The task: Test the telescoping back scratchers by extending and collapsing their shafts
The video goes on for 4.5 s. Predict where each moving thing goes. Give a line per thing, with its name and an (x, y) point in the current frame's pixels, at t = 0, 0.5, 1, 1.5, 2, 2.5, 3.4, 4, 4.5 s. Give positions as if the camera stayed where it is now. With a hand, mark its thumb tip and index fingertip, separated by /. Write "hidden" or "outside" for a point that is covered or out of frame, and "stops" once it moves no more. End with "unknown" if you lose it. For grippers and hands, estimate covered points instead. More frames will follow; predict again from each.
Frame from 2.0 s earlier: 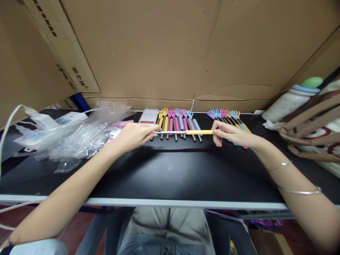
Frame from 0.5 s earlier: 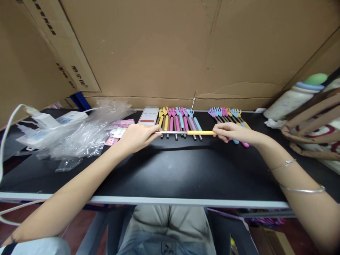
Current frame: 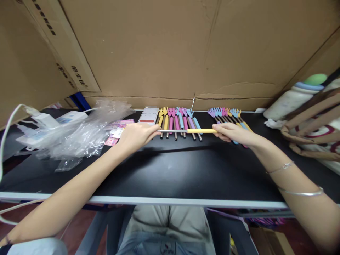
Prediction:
left hand: (160, 132)/(155, 133) (160, 132)/(156, 135) (162, 134)/(162, 141) (164, 138)/(164, 140) (162, 133)/(163, 133) (164, 135)/(164, 133) (164, 135)/(163, 134) (164, 135)/(165, 133) (164, 134)/(165, 132)
right hand: (212, 126)/(219, 136) (212, 119)/(220, 133) (211, 121)/(217, 130) (206, 128)/(209, 135) (201, 136)/(204, 137) (201, 135)/(203, 141) (200, 135)/(201, 136) (204, 135)/(204, 141) (204, 136)/(205, 133)

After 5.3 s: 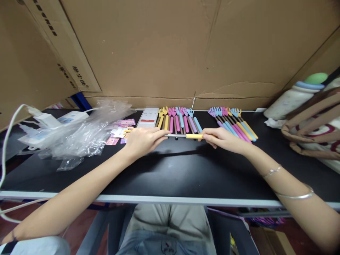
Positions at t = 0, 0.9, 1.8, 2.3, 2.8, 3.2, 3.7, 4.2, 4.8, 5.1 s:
right hand: (202, 137)/(201, 141) (200, 138)/(200, 145) (203, 132)/(205, 139) (200, 136)/(200, 137) (200, 141)/(201, 147) (200, 138)/(200, 138) (199, 136)/(202, 137) (201, 134)/(204, 135) (201, 134)/(204, 145) (205, 130)/(205, 131)

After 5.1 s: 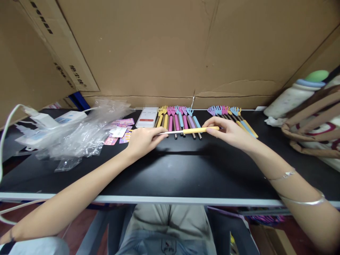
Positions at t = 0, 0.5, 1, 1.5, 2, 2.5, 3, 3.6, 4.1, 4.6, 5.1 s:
right hand: (205, 129)/(205, 131) (205, 131)/(207, 134) (203, 135)/(209, 141) (212, 135)/(213, 138) (211, 134)/(214, 141) (207, 132)/(215, 143) (204, 130)/(209, 143) (205, 132)/(206, 137) (204, 133)/(207, 141) (204, 132)/(212, 146) (205, 136)/(204, 137)

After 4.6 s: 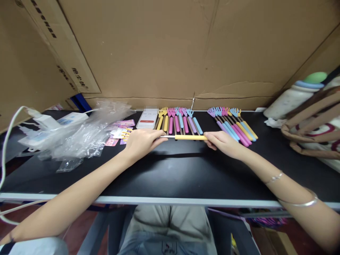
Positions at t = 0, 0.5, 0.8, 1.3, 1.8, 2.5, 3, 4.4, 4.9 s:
left hand: (166, 138)/(161, 137) (165, 135)/(161, 134) (164, 135)/(162, 134) (166, 138)/(160, 137) (167, 137)/(162, 136) (166, 140)/(168, 139) (166, 139)/(170, 136) (167, 139)/(168, 137) (167, 140)/(167, 139)
right hand: (204, 133)/(212, 147) (205, 137)/(204, 138) (206, 137)/(206, 140) (208, 136)/(216, 145) (206, 134)/(211, 145) (203, 137)/(204, 139) (202, 141)/(204, 143) (202, 140)/(205, 145) (199, 144)/(202, 153)

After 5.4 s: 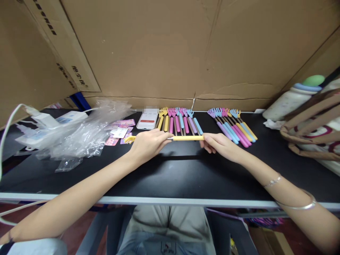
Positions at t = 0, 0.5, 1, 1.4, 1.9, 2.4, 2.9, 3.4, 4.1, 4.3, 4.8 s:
yellow telescoping back scratcher: (169, 138) (172, 137) (173, 133) (172, 136) (172, 139) (172, 139) (172, 138) (171, 139) (172, 139) (175, 137) (177, 130)
left hand: (170, 140)/(170, 137) (168, 140)/(170, 136) (161, 136)/(161, 134) (162, 138)/(160, 136) (162, 139)/(161, 138) (166, 140)/(165, 138) (166, 140)/(167, 136) (164, 139)/(165, 137) (167, 140)/(166, 137) (170, 139)/(170, 136) (164, 133)/(163, 132)
right hand: (202, 137)/(204, 148) (207, 131)/(208, 141) (209, 130)/(210, 134) (206, 134)/(209, 142) (202, 138)/(209, 147) (202, 138)/(211, 150) (203, 137)/(206, 145) (202, 142)/(204, 148) (204, 138)/(209, 150) (209, 131)/(212, 143) (213, 128)/(213, 137)

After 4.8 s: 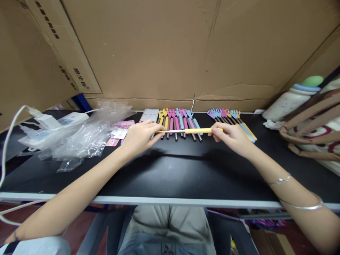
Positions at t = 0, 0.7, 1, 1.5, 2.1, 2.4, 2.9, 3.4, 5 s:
yellow telescoping back scratcher: (177, 131) (184, 147) (184, 147) (183, 132) (182, 141) (183, 140) (183, 137) (184, 132) (188, 132)
left hand: (163, 133)/(163, 132) (176, 147)/(175, 145) (173, 147)/(172, 145) (159, 134)/(157, 134) (163, 142)/(164, 140) (163, 141)/(164, 139) (160, 139)/(160, 138) (151, 134)/(151, 135) (147, 132)/(145, 133)
right hand: (212, 129)/(212, 138) (195, 150)/(193, 148) (196, 150)/(195, 148) (213, 136)/(213, 136) (205, 141)/(205, 142) (206, 141)/(205, 140) (208, 139)/(208, 138) (221, 132)/(221, 133) (239, 134)/(234, 136)

